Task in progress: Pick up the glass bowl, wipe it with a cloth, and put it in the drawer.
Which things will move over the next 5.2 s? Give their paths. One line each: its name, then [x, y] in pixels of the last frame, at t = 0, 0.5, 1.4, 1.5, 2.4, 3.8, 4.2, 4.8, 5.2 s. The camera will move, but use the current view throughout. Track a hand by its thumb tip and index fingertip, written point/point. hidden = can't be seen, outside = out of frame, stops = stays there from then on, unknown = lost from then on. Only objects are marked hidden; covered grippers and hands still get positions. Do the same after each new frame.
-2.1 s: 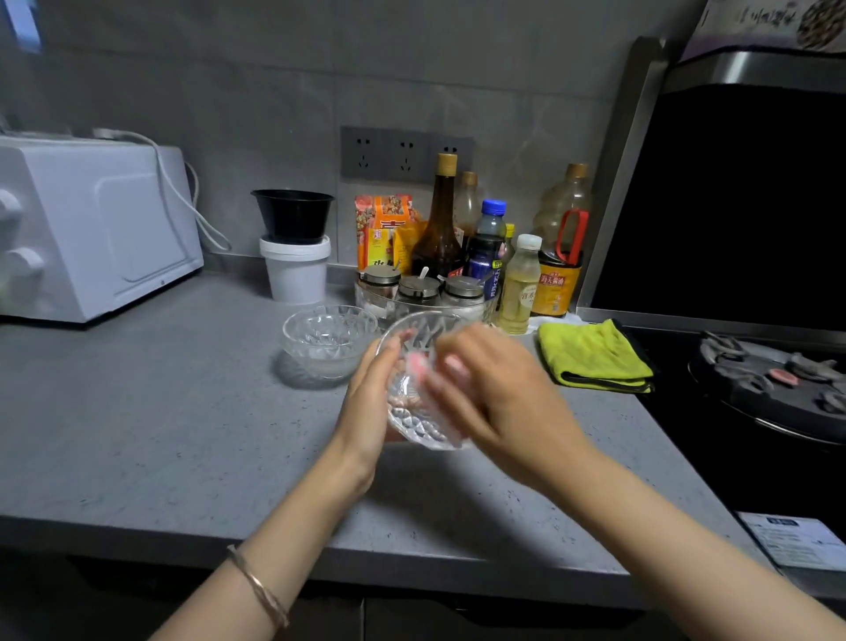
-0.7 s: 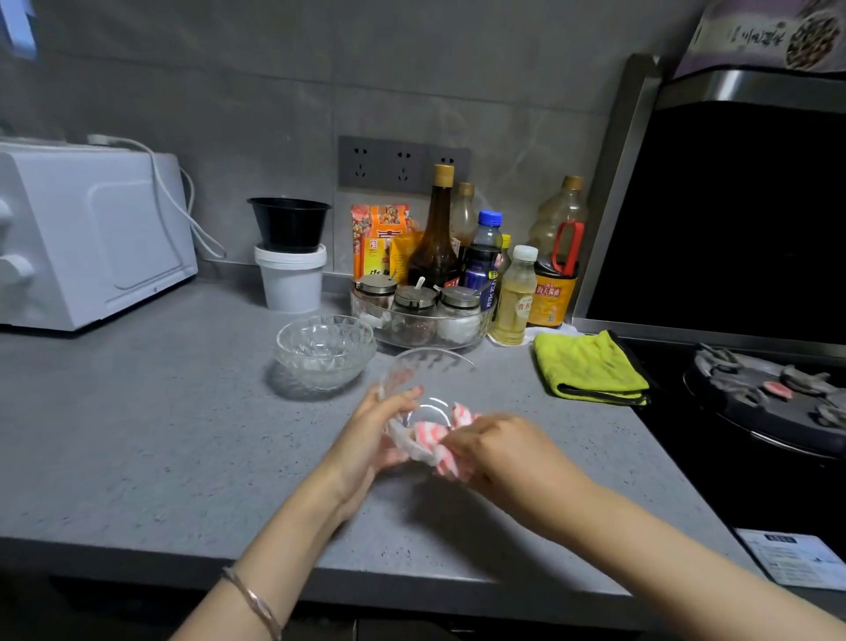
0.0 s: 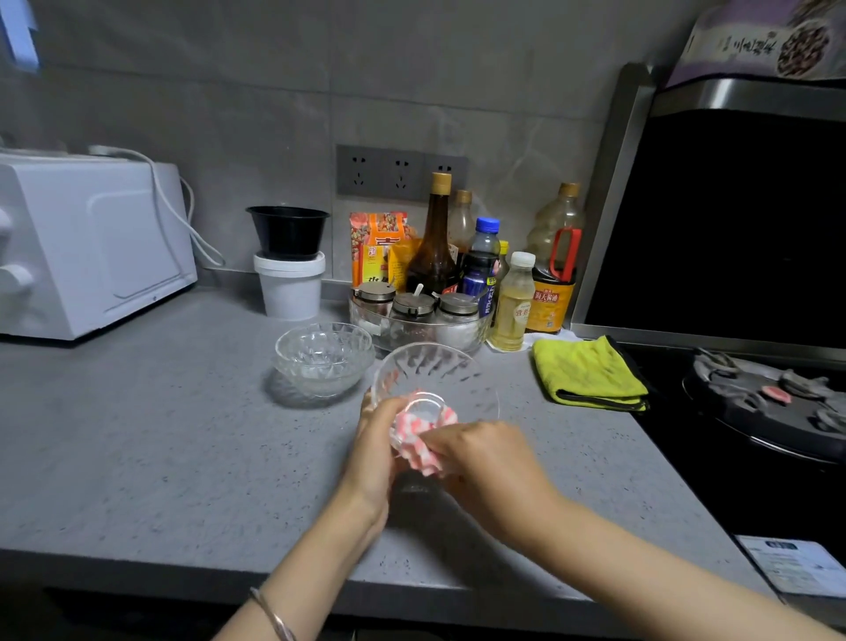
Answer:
patterned clear glass bowl: [435, 399] [434, 390] [437, 416] [435, 405] [445, 418] [443, 417] [423, 389] [427, 372] [429, 361]
pink and white striped cloth: [422, 436] [434, 434] [453, 435] [449, 427] [445, 431] [491, 381] [471, 351] [465, 372] [463, 386]
left hand: [411, 403]/[429, 400] [427, 395]/[424, 373] [400, 375]/[423, 363] [401, 373]/[419, 354] [405, 356]/[440, 359] [408, 359]/[440, 358] [382, 322]/[408, 347] [405, 335]/[446, 345] [384, 317]/[426, 337]
right hand: [436, 473]/[437, 475] [446, 488]/[456, 469] [471, 496]/[448, 460] [463, 489]/[447, 459] [445, 533]/[427, 447] [484, 393]/[474, 383] [455, 392]/[446, 341] [413, 391]/[399, 335] [426, 401]/[412, 334]

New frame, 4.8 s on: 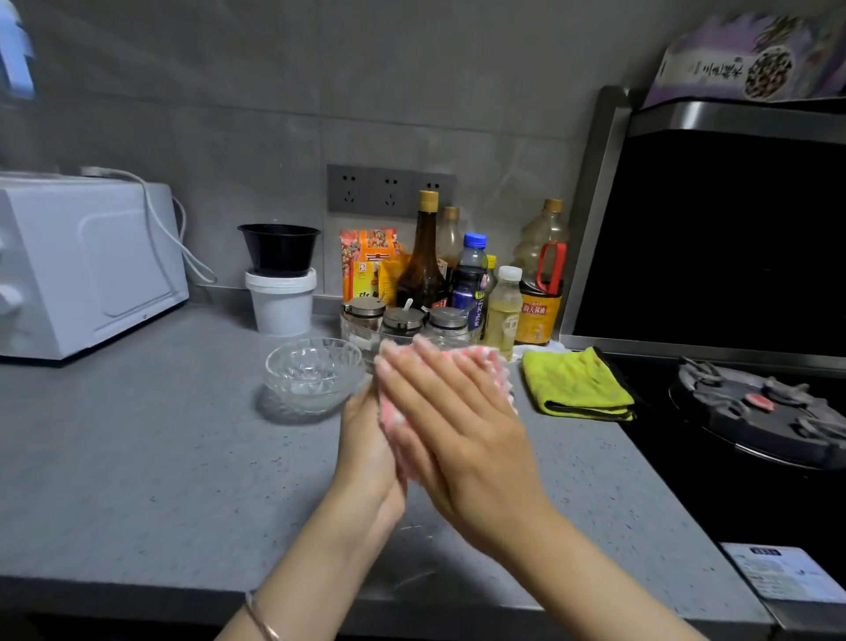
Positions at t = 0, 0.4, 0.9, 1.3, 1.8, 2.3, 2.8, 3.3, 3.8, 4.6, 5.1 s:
patterned clear glass bowl: [413, 387] [415, 376] [416, 376] [438, 437] [516, 462] outside outside outside outside outside outside
pink and white striped cloth: [447, 386] [445, 400] [440, 402] [475, 379] [511, 485] stops
left hand: [391, 351]/[432, 359] [370, 333]/[412, 352] [357, 327]/[389, 347] [385, 368]/[402, 385] [457, 393]/[494, 410] outside outside outside outside outside outside
right hand: [397, 406]/[384, 351] [410, 415]/[397, 350] [422, 427]/[419, 353] [481, 350]/[455, 379] [575, 423]/[529, 426] outside outside outside outside outside outside

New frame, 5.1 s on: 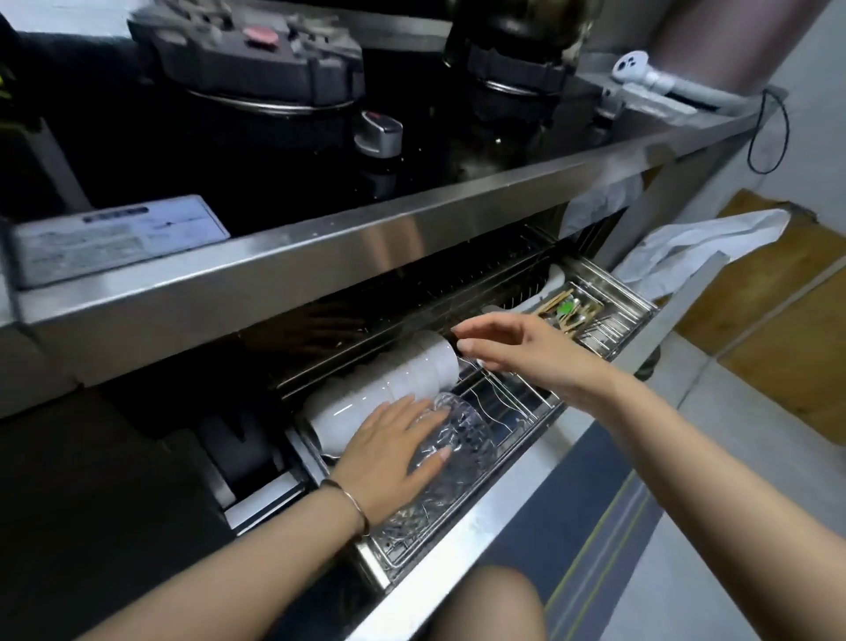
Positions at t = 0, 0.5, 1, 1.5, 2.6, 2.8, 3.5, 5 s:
left hand: [454, 446]/[453, 399] outside/[29, 261] outside unknown
right hand: [459, 345]/[451, 334] [72, 177]/[62, 113] outside outside unknown

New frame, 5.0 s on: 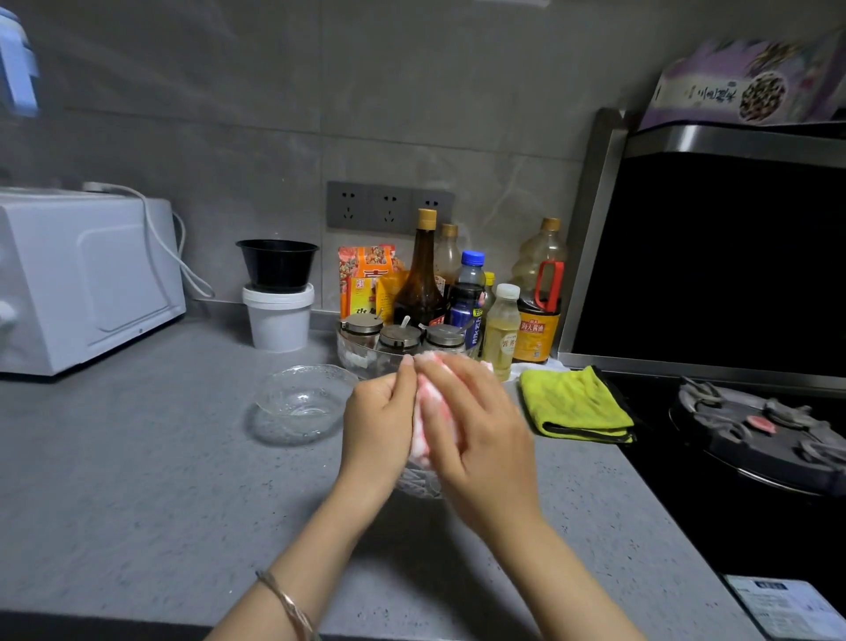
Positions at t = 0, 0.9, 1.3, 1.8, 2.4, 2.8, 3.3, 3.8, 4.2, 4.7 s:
pink and white striped cloth: [436, 403] [466, 398] [428, 398] [477, 392] [434, 410] [488, 401] [478, 394] [446, 395] [500, 409] [460, 404]
patterned clear glass bowl: [423, 443] [428, 423] [419, 434] [427, 428] [406, 441] [425, 425] [426, 427] [421, 432] [430, 427] [419, 421]
left hand: [407, 354]/[427, 404] [407, 346]/[396, 404] [406, 354]/[419, 404] [388, 343]/[409, 397] [402, 348]/[427, 382] [377, 342]/[391, 367] [399, 339]/[388, 404] [394, 351]/[391, 408] [377, 349]/[405, 389] [383, 338]/[380, 394]
right hand: [430, 391]/[419, 358] [475, 372]/[442, 363] [430, 372]/[411, 358] [469, 358]/[456, 406] [414, 415]/[407, 358] [481, 373]/[449, 381] [479, 364]/[439, 371] [452, 369]/[425, 365] [490, 376]/[468, 420] [464, 408]/[457, 350]

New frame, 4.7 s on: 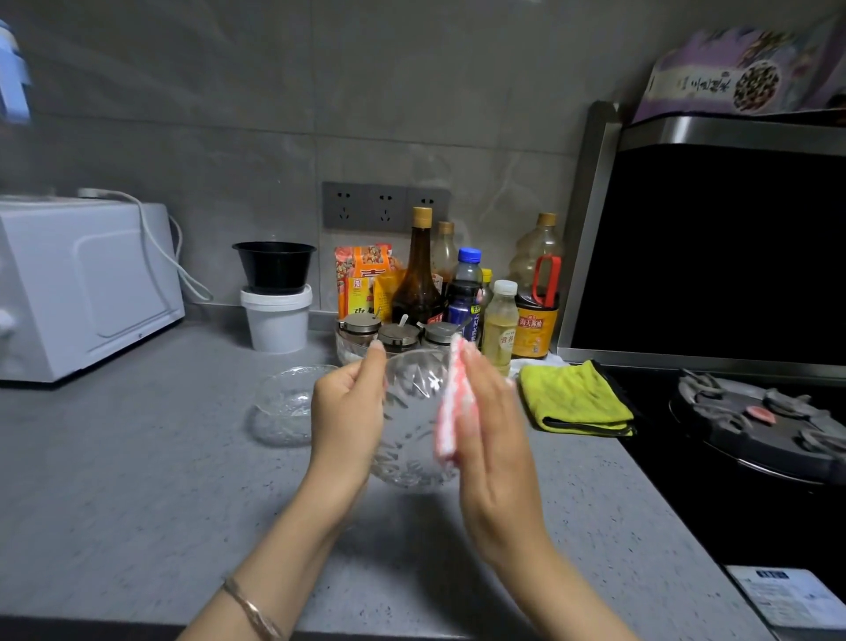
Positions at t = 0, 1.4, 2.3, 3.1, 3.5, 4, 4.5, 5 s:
pink and white striped cloth: [456, 400] [445, 418] [509, 399] [446, 402] [494, 403] [513, 403] [433, 457] [394, 458]
patterned clear glass bowl: [416, 419] [414, 421] [438, 419] [426, 431] [432, 417] [438, 428] [412, 437] [412, 428]
left hand: [378, 337]/[377, 393] [380, 341]/[386, 392] [372, 338]/[410, 380] [398, 348]/[418, 395] [367, 353]/[393, 373] [394, 376]/[463, 430] [379, 415]/[395, 376] [372, 418]/[374, 378]
right hand: [460, 404]/[453, 347] [433, 438]/[443, 366] [501, 360]/[476, 397] [453, 374]/[435, 341] [494, 389]/[467, 356] [483, 376]/[474, 418] [405, 445]/[437, 423] [383, 564]/[359, 465]

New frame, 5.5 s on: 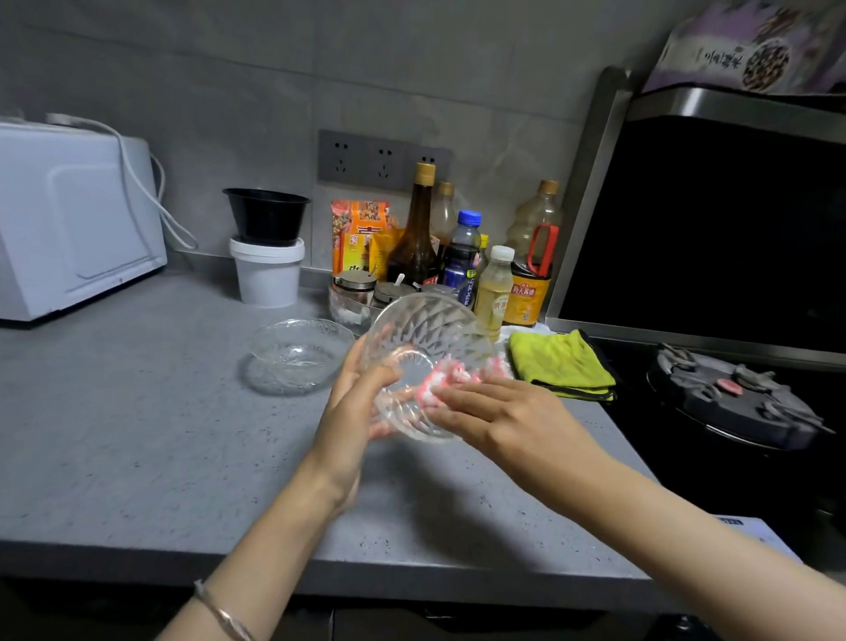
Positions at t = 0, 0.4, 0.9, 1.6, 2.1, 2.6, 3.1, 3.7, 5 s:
pink and white striped cloth: [452, 383] [411, 398] [426, 399] [467, 378] [425, 394] [462, 367] [418, 419] [456, 364] [432, 414]
patterned clear glass bowl: [426, 367] [429, 369] [430, 368] [434, 398] [437, 367] [436, 408] [440, 394] [439, 416] [443, 385]
left hand: [402, 368]/[398, 317] [385, 345]/[391, 315] [422, 368]/[409, 332] [410, 365]/[429, 343] [422, 357]/[411, 318] [415, 365]/[434, 339] [426, 358]/[429, 327] [416, 370]/[441, 354] [420, 374]/[417, 342]
right hand: [459, 430]/[431, 413] [414, 466]/[366, 406] [426, 447]/[401, 427] [477, 446]/[441, 409] [412, 440]/[374, 402] [495, 421]/[449, 387] [420, 488]/[390, 448] [484, 440]/[447, 382] [443, 477]/[410, 445]

